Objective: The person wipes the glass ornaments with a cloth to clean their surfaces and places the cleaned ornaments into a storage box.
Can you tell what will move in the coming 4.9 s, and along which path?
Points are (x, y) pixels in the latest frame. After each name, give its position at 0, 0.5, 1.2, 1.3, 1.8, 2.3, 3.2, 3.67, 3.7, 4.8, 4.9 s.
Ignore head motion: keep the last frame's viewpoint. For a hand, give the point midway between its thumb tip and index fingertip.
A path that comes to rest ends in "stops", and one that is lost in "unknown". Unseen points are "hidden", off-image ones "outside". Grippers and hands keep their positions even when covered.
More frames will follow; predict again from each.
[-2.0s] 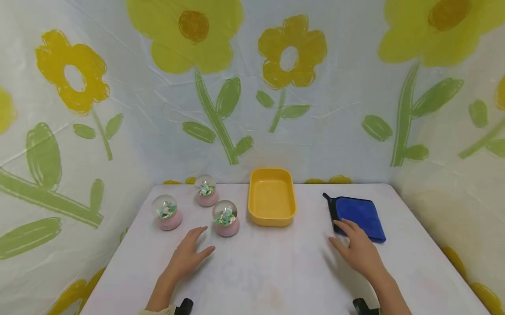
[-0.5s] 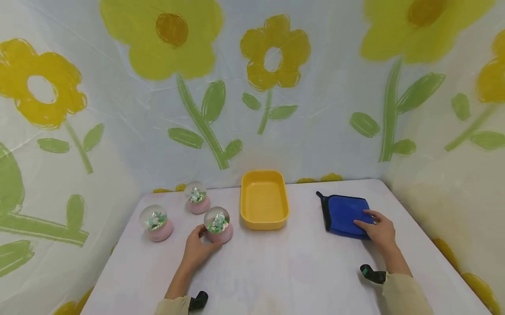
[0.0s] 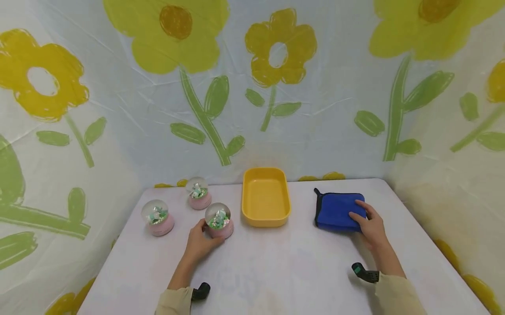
snow globe with pink base: (219, 220) (217, 223) (220, 224) (218, 225) (220, 222) (220, 220) (234, 204) (253, 208) (254, 207) (244, 211) (244, 210)
blue cloth with black trim: (340, 211) (336, 213) (327, 211) (324, 212) (315, 213) (316, 213) (290, 206) (272, 216) (272, 216) (271, 212) (269, 212)
left hand: (227, 229) (226, 230) (228, 230) (227, 232) (225, 228) (224, 228) (234, 211) (250, 211) (250, 210) (242, 203) (242, 203)
right hand: (363, 206) (357, 203) (349, 202) (346, 202) (337, 203) (336, 205) (305, 199) (288, 205) (288, 205) (283, 201) (278, 203)

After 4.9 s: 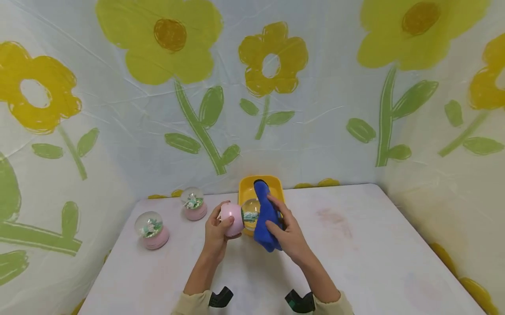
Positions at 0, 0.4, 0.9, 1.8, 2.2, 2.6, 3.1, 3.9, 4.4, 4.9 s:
snow globe with pink base: (241, 217) (248, 223) (249, 223) (250, 222) (252, 224) (252, 224) (252, 224) (255, 226) (255, 223) (254, 231)
blue cloth with black trim: (267, 217) (271, 226) (273, 226) (270, 216) (275, 227) (274, 226) (269, 223) (278, 228) (273, 219) (278, 228)
left hand: (240, 210) (247, 214) (249, 215) (257, 216) (254, 217) (254, 218) (256, 221) (256, 219) (255, 220) (255, 223)
right hand: (276, 208) (274, 213) (269, 220) (265, 218) (277, 219) (273, 215) (264, 222) (277, 220) (267, 224) (271, 225)

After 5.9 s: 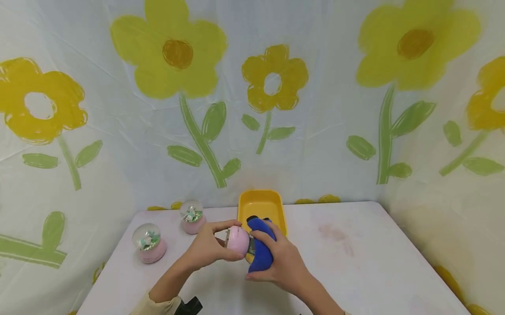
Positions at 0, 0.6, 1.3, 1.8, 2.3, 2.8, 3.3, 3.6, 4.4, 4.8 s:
snow globe with pink base: (247, 242) (252, 240) (250, 243) (246, 259) (254, 239) (248, 243) (245, 257) (246, 250) (246, 255) (249, 241)
blue cloth with black trim: (262, 245) (274, 246) (271, 242) (271, 261) (275, 247) (268, 243) (271, 259) (271, 256) (267, 258) (271, 247)
left hand: (250, 239) (252, 232) (258, 245) (250, 247) (254, 235) (251, 241) (247, 245) (247, 242) (248, 249) (249, 236)
right hand: (256, 252) (278, 229) (266, 247) (265, 252) (279, 234) (262, 246) (268, 244) (271, 242) (260, 253) (273, 233)

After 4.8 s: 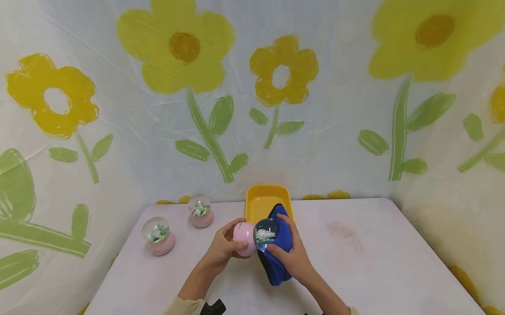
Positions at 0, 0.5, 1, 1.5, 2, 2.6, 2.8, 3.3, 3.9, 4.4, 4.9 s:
snow globe with pink base: (256, 237) (251, 239) (252, 250) (256, 242) (252, 251) (256, 244) (255, 243) (257, 247) (254, 241) (250, 247) (251, 248)
blue cloth with black trim: (279, 244) (271, 236) (279, 251) (280, 241) (274, 254) (280, 246) (277, 242) (277, 250) (276, 247) (271, 245) (278, 254)
left hand: (256, 232) (253, 236) (257, 241) (256, 238) (254, 244) (255, 235) (254, 236) (259, 242) (252, 234) (253, 243) (251, 238)
right hand: (281, 230) (263, 241) (274, 243) (274, 243) (266, 253) (277, 236) (271, 236) (271, 247) (276, 234) (263, 252) (274, 241)

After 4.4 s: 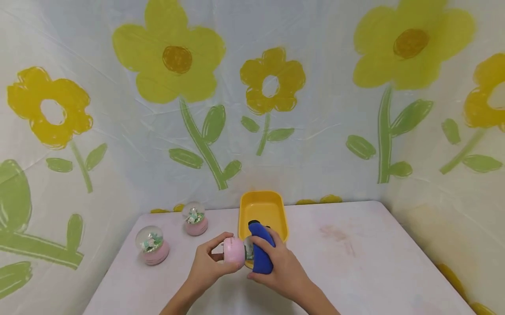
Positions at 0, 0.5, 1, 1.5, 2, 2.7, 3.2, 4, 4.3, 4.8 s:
snow globe with pink base: (243, 252) (244, 253) (251, 252) (247, 252) (246, 259) (250, 248) (247, 252) (249, 250) (247, 251) (247, 266)
blue cloth with black trim: (263, 249) (270, 258) (274, 253) (268, 252) (273, 263) (272, 254) (267, 249) (273, 257) (270, 252) (272, 267)
left hand: (245, 248) (244, 243) (251, 244) (249, 246) (248, 249) (251, 243) (256, 252) (249, 243) (249, 245) (251, 260)
right hand: (255, 255) (266, 244) (268, 249) (260, 258) (267, 251) (268, 245) (261, 258) (272, 246) (264, 249) (264, 264)

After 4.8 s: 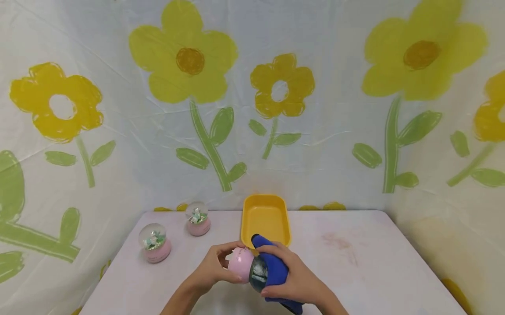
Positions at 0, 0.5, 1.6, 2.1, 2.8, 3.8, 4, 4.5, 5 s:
snow globe with pink base: (250, 269) (250, 268) (251, 266) (252, 258) (249, 254) (249, 254) (247, 254) stops
blue cloth with black trim: (275, 270) (278, 271) (272, 266) (278, 262) (267, 250) (273, 263) (272, 259) (267, 257) (273, 265)
left hand: (254, 262) (251, 255) (255, 257) (253, 248) (251, 248) (248, 247) (247, 246) (251, 256) (246, 246)
right hand: (268, 267) (273, 255) (265, 265) (275, 253) (260, 256) (272, 251) (267, 251) (261, 266) (269, 252)

